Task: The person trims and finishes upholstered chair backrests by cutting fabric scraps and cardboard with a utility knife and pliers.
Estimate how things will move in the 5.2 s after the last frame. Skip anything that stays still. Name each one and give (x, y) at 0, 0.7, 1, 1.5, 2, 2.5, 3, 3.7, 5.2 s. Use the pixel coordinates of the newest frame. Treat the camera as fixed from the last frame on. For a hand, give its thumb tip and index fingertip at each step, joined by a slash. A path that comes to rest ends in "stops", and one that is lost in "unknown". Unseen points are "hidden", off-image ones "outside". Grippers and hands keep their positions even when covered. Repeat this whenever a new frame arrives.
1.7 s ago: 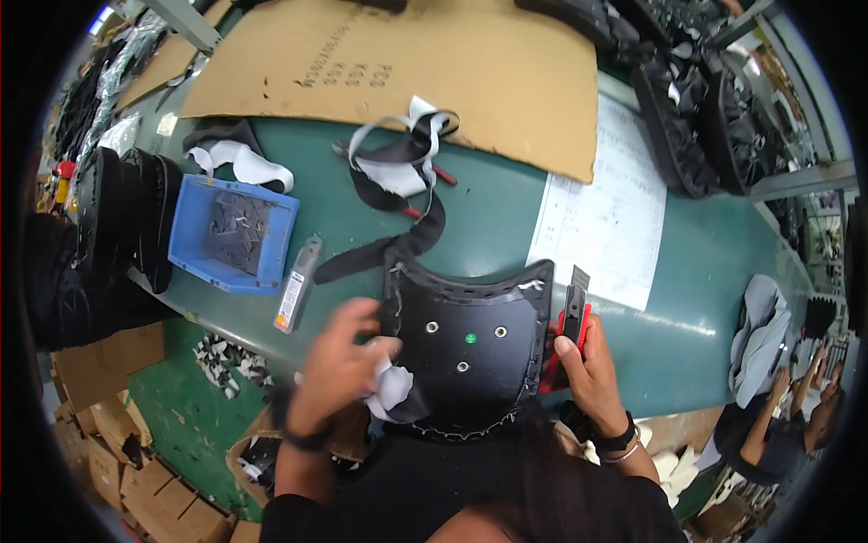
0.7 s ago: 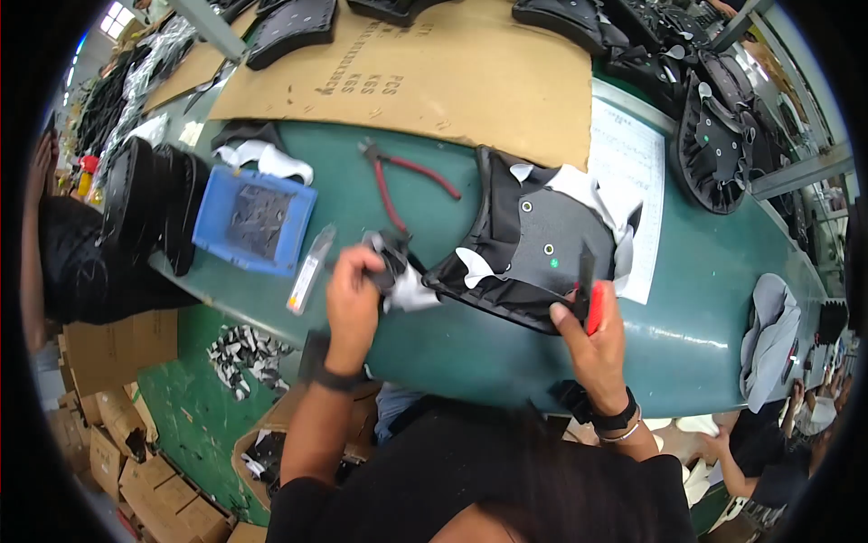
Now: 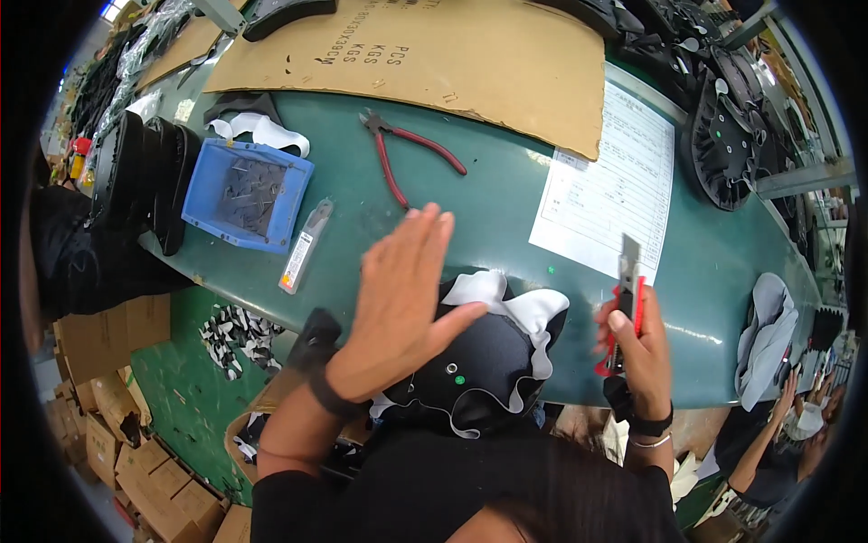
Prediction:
red utility knife: (625, 301) (560, 314) (536, 313) (600, 355) (573, 400) (549, 394) (569, 305) (560, 365) (549, 318)
black chair backrest: (468, 356) (469, 312) (463, 309) (471, 309) (500, 288) (485, 310) (466, 304) (471, 301) (492, 289)
black and white fabric scrap: hidden hidden hidden (547, 333) (499, 337) (473, 286) (506, 320) (510, 301) (499, 308)
left hand: (471, 303)/(461, 243) (491, 360)/(501, 345) (491, 360)/(497, 349) (517, 355)/(501, 348) (501, 338)/(460, 327) (466, 248)/(446, 265) (504, 300)/(487, 291) (519, 324)/(495, 316) (548, 245)/(512, 267)
right hand: (605, 318)/(606, 295) (575, 340)/(558, 290) (567, 339)/(510, 306) (598, 376)/(572, 339) (587, 418)/(570, 379) (544, 410)/(558, 365) (578, 334)/(555, 293) (558, 392)/(564, 340) (543, 341)/(563, 300)

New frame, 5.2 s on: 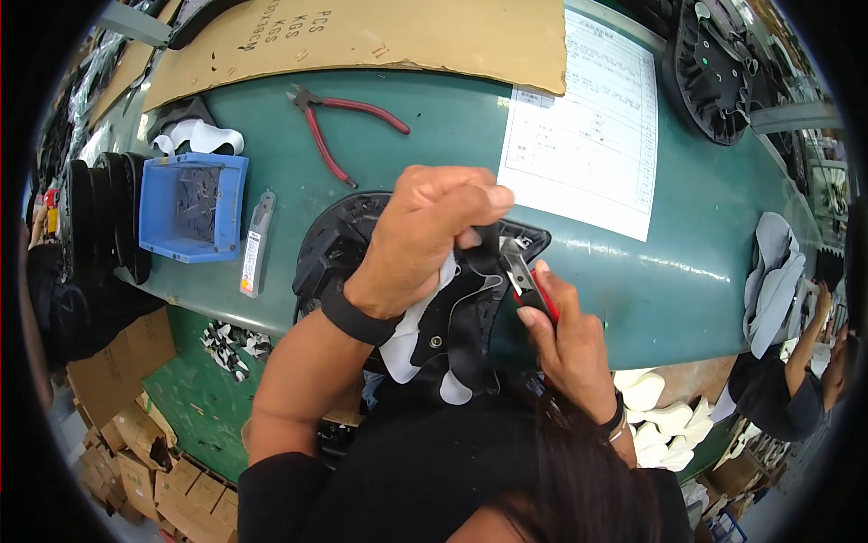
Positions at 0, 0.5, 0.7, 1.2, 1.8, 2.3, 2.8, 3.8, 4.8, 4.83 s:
red utility knife: (528, 285) (520, 301) (527, 307) (539, 348) (534, 326) (576, 337) (554, 326) (560, 329) (524, 305) (519, 302)
black chair backrest: (420, 285) (416, 279) (417, 275) (414, 264) (435, 335) (437, 328) (439, 323) (430, 309) stops
black and white fabric scrap: (454, 292) (429, 341) (417, 331) (401, 298) (373, 271) (441, 272) (464, 299) (411, 246) (394, 263) (389, 262)
left hand: (505, 207)/(465, 239) (458, 277)/(444, 252) (481, 307)/(448, 303) (420, 263)/(394, 271) (141, 292)/(206, 310) (485, 353)/(449, 362) (477, 372)/(431, 342) (473, 280)/(457, 311) (414, 363)/(373, 364) (421, 351)/(380, 356)
right hand: (524, 312)/(542, 262) (536, 332)/(525, 278) (526, 334)/(520, 277) (552, 375)/(546, 330) (543, 362)/(550, 310) (558, 362)/(570, 312) (549, 351)/(564, 302) (544, 364)/(561, 306) (541, 344)/(525, 292) (541, 339)/(526, 285)

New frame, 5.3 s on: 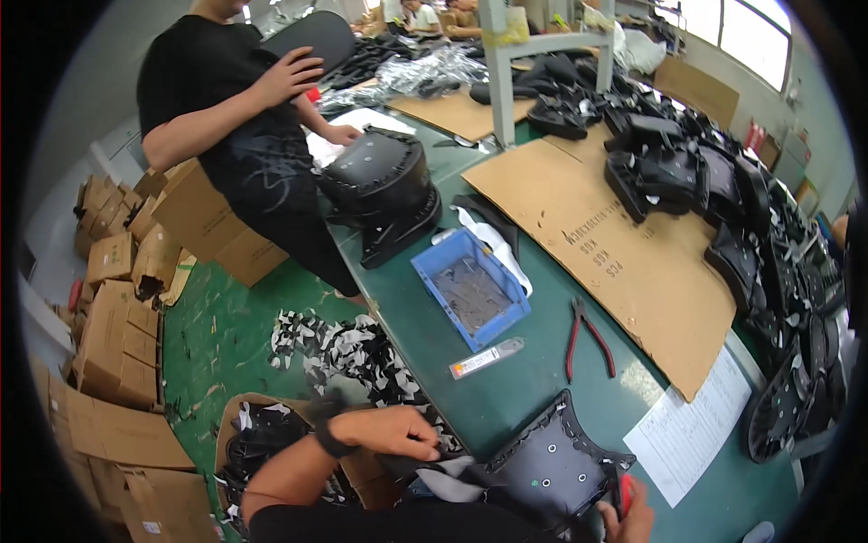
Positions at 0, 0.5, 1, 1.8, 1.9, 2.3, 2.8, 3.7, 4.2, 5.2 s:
red utility knife: (623, 491) (694, 449) (729, 246) (623, 492) (622, 518) (616, 513) (611, 502) (582, 529) (610, 494) (616, 480)
black chair backrest: (556, 468) (597, 453) (554, 156) stops
black chair backrest: hidden hidden hidden (648, 408) (617, 443) (578, 481) (551, 472) (569, 474) (558, 451) (583, 428)
black and white fabric scrap: hidden hidden hidden hidden hidden hidden hidden (575, 434) (543, 390) (598, 411)
left hand: (436, 460)/(407, 449) (608, 386)/(604, 396) (647, 375)/(642, 381) (629, 397)/(631, 392) (598, 423)/(604, 415) (575, 471)/(604, 436) (557, 504)/(578, 492) (584, 503)/(568, 495) (595, 481)/(590, 466) (610, 399)/(591, 397)
right hand: (600, 504)/(619, 477) (677, 454)/(688, 445) (718, 245)/(723, 227) (605, 485)/(620, 467) (594, 523)/(617, 501) (616, 510)/(615, 506) (601, 524)/(609, 481) outside/(596, 520) (602, 516)/(622, 477) (604, 502)/(627, 468)

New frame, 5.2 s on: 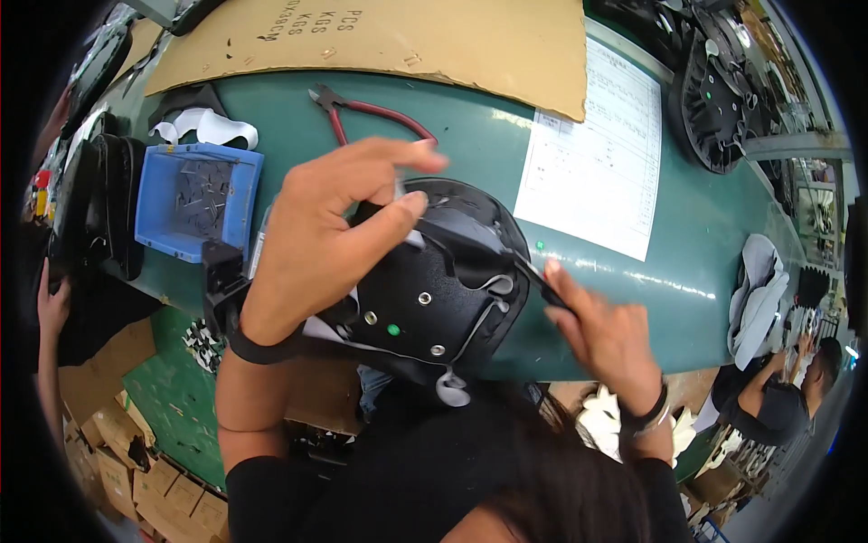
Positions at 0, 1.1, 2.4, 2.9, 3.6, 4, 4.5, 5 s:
red utility knife: (542, 285) (561, 367) (539, 323) (532, 274) (545, 320) (535, 357) (529, 274) (573, 288)
black chair backrest: (420, 285) (448, 314) (433, 297) (407, 295) (395, 262) (414, 271) (429, 312) (442, 310)
black and white fabric scrap: (427, 242) (470, 302) (478, 307) (455, 308) (393, 292) (431, 287) (415, 279) (281, 291)
left hand: (433, 210)/(398, 230) (474, 271)/(456, 277) (507, 229)/(474, 247) (505, 248)/(475, 255) (488, 319)/(464, 309) (442, 220)/(421, 233) (422, 164)/(426, 213) (312, 328)/(310, 293)
right hand: (548, 319)/(547, 264) (559, 380)/(554, 333) (536, 352)/(555, 301) (530, 302)/(542, 249) (564, 344)/(546, 299) (536, 375)/(548, 329) (546, 313)/(538, 259) (557, 313)/(567, 283)

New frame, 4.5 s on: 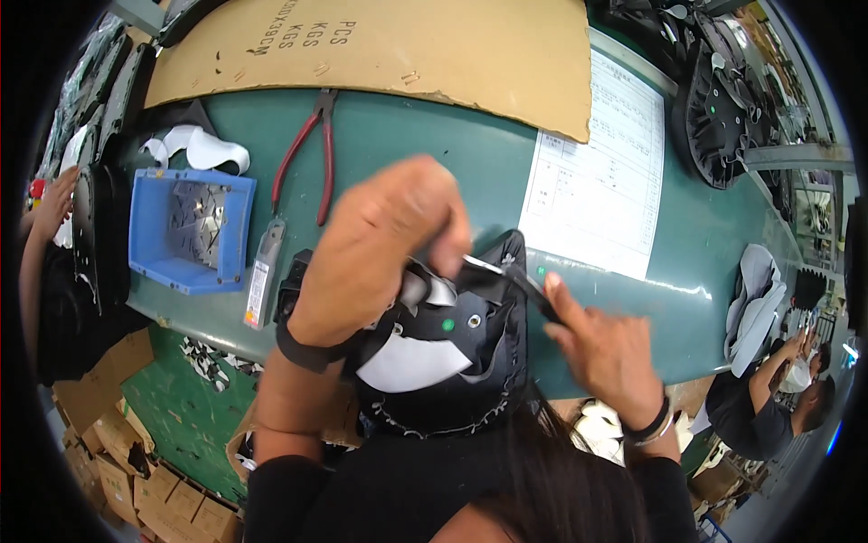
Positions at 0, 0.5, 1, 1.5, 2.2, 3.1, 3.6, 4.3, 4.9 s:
red utility knife: (534, 295) (578, 308) (605, 7) outside (592, 331) (585, 355) (555, 356) (563, 374) (555, 348)
black chair backrest: (437, 339) (447, 331) (188, 15) (207, 46) stops
black chair backrest: hidden hidden outside outside (454, 348) (462, 334) (463, 331) (469, 353) (455, 310)
black and white fabric scrap: (427, 319) (285, 313) (283, 237) hidden hidden hidden hidden hidden hidden
black and white fabric scrap: hidden hidden hidden hidden hidden (451, 299) (419, 278) (501, 303) (441, 245)
left hand: (435, 202)/(438, 248) (317, 351)/(315, 314) (216, 165)/(268, 151) (399, 405)/(405, 395) (415, 329)/(394, 273) (465, 381)/(466, 375) (526, 351)/(491, 356) (511, 268)/(469, 293) (461, 180)/(430, 224)
right hand: (551, 332)/(544, 280) (561, 333)/(572, 302) (593, 25)/(608, 2) outside (592, 328)/(588, 312) (595, 376)/(556, 341) (569, 393)/(562, 341) (559, 393)/(577, 343) (550, 366)/(566, 317)

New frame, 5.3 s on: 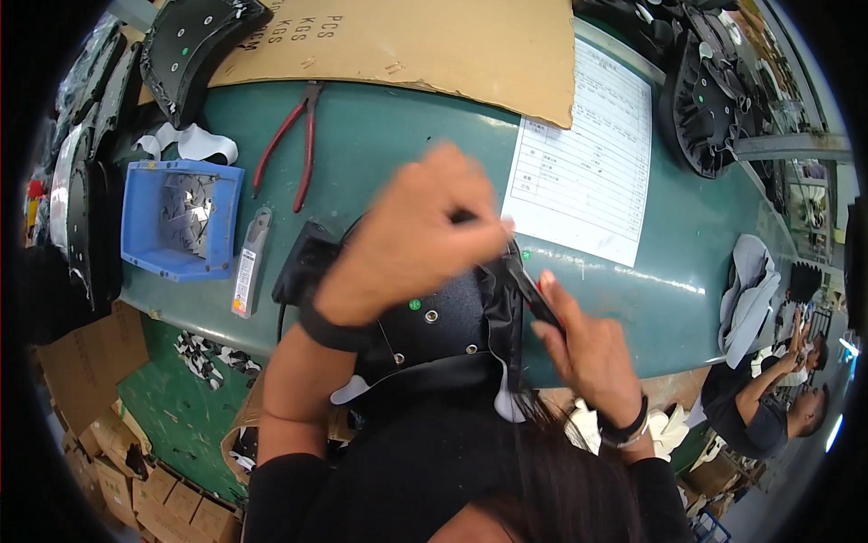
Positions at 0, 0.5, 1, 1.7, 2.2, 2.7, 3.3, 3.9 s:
red utility knife: (534, 295) (543, 321) (562, 310) (549, 278) (518, 326) (522, 336) (552, 286) (523, 360)
black chair backrest: (434, 312) (425, 290) (419, 283) (418, 280) (417, 278) (400, 273) (418, 309) (442, 311)
black and white fabric scrap: (481, 251) (464, 311) (425, 310) (447, 302) (459, 242) (466, 344) (414, 303) (326, 311)
left hand: (496, 226)/(462, 228) (507, 305)/(481, 301) (525, 292)/(507, 290) (513, 262)/(485, 248) (454, 115)/(466, 155) (482, 334)/(453, 316) (391, 253)/(357, 253) (79, 387)/(111, 380)
right hand: (537, 329)/(545, 270) (551, 350)/(542, 296) (573, 337)/(564, 289) (551, 308)/(562, 255) (521, 346)/(516, 293) (536, 363)/(526, 311) (563, 317)/(556, 265) (527, 381)/(537, 330)

